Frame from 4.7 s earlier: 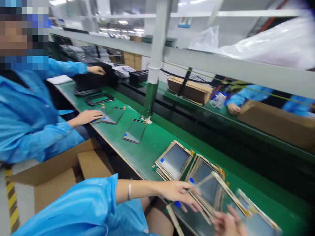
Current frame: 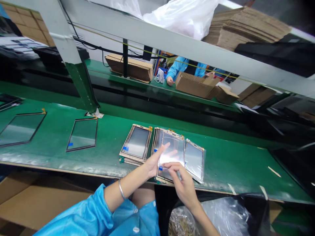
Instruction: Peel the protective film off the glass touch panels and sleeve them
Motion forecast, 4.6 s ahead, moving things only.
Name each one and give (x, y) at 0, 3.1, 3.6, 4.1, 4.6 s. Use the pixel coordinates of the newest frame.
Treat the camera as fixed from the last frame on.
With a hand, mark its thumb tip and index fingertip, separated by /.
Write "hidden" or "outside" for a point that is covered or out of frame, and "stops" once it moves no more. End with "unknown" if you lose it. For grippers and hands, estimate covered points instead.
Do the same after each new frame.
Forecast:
glass touch panel with blue tab: (171, 156) (142, 141) stops
glass touch panel with blue tab: (194, 161) (194, 161) (194, 161) (200, 160) (203, 158)
clear plastic sleeve: (171, 156) (233, 212) hidden hidden hidden
clear plastic sleeve: (194, 161) (194, 161) (194, 161) (200, 160) (203, 158)
left hand: (166, 144)/(170, 145) (141, 135)/(139, 128) (175, 161)/(180, 159) (182, 160)/(182, 160) (196, 154)/(195, 156)
right hand: (169, 170)/(166, 172) (223, 191)/(222, 197) (179, 166)/(182, 161) (188, 168)/(185, 168) (203, 168)/(200, 170)

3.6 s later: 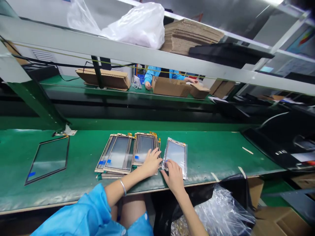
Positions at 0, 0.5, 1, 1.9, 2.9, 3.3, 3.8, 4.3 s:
glass touch panel with blue tab: (176, 157) (179, 157) (182, 155) (167, 158) (142, 182) (117, 182) (134, 169) (130, 196)
clear plastic sleeve: (176, 157) (179, 157) (182, 155) (167, 158) (139, 158) (134, 181) outside hidden
left hand: (158, 165)/(162, 161) (164, 162)/(164, 162) (176, 153)/(176, 154) (150, 142)/(165, 146) (134, 175)/(134, 173) (125, 182)/(119, 172) (130, 161)/(132, 155) (125, 186)/(132, 175)
right hand: (163, 169)/(164, 163) (171, 168)/(169, 169) (181, 166)/(180, 168) (159, 180)/(156, 179) (170, 154)/(166, 157) (162, 175)/(159, 180) outside (202, 182)/(201, 186)

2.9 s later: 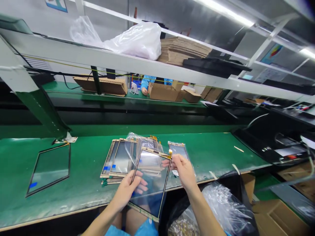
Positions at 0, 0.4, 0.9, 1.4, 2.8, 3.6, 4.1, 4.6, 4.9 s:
glass touch panel with blue tab: (150, 184) (130, 184) (142, 172) (140, 197) (119, 220) (118, 220) (115, 218) (128, 177) (129, 174)
clear plastic sleeve: (145, 161) (140, 183) outside hidden hidden hidden hidden hidden hidden
left hand: (143, 176)/(141, 176) (137, 182)/(129, 175) (136, 164)/(137, 159) (136, 188)/(139, 178) (122, 216)/(131, 209) (125, 209)/(131, 206) (124, 201)/(129, 199) (125, 175)/(130, 164) (124, 176)/(128, 163)
right hand: (175, 154)/(171, 158) (169, 175)/(165, 180) outside (204, 180)/(202, 184) (143, 180)/(141, 185) (149, 173)/(148, 173) (157, 191)/(157, 198) (182, 204)/(182, 206) (153, 198)/(153, 201)

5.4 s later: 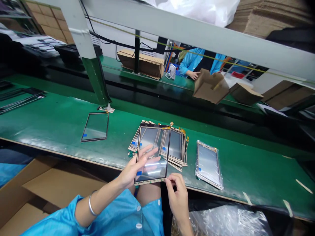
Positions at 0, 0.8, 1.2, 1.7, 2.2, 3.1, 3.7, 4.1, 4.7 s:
glass touch panel with blue tab: (149, 140) (149, 140) (149, 140) (149, 140) (149, 140) (146, 157) (142, 168) (140, 180) (135, 186)
glass touch panel with blue tab: (153, 155) (146, 165) (143, 152) (109, 128) (93, 129) (68, 130) stops
left hand: (147, 157)/(151, 147) (139, 161)/(145, 152) (138, 158)/(139, 146) (109, 133)/(103, 125) unknown

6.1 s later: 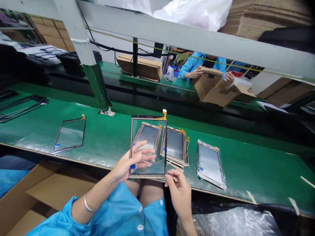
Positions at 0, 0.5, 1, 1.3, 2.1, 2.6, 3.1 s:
glass touch panel with blue tab: (149, 147) (144, 143) (150, 146) (149, 151) (143, 154) (142, 154) (142, 164)
thin adhesive backing strip: hidden hidden (154, 172) (155, 179) (143, 177) (141, 178) (245, 148)
left hand: (142, 154)/(146, 143) (142, 148)/(143, 138) (146, 148)/(147, 139) (145, 155)/(148, 147) (134, 156)/(138, 145) (135, 156)/(140, 147) (137, 165)/(140, 152)

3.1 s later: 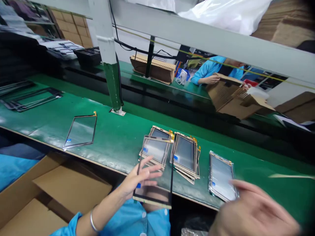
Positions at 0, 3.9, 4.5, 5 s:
glass touch panel with blue tab: (157, 146) (164, 198) (159, 206) (154, 188)
glass touch panel with blue tab: (155, 172) (86, 132) stops
thin adhesive backing strip: hidden (190, 183) (187, 198) (216, 218)
left hand: (150, 172)/(152, 157) (163, 192)/(168, 183) (156, 203)/(173, 188) (153, 173)/(157, 167)
right hand: (243, 182)/(230, 172) (193, 175)/(188, 172) (187, 185)/(186, 190) (235, 225)/(234, 233)

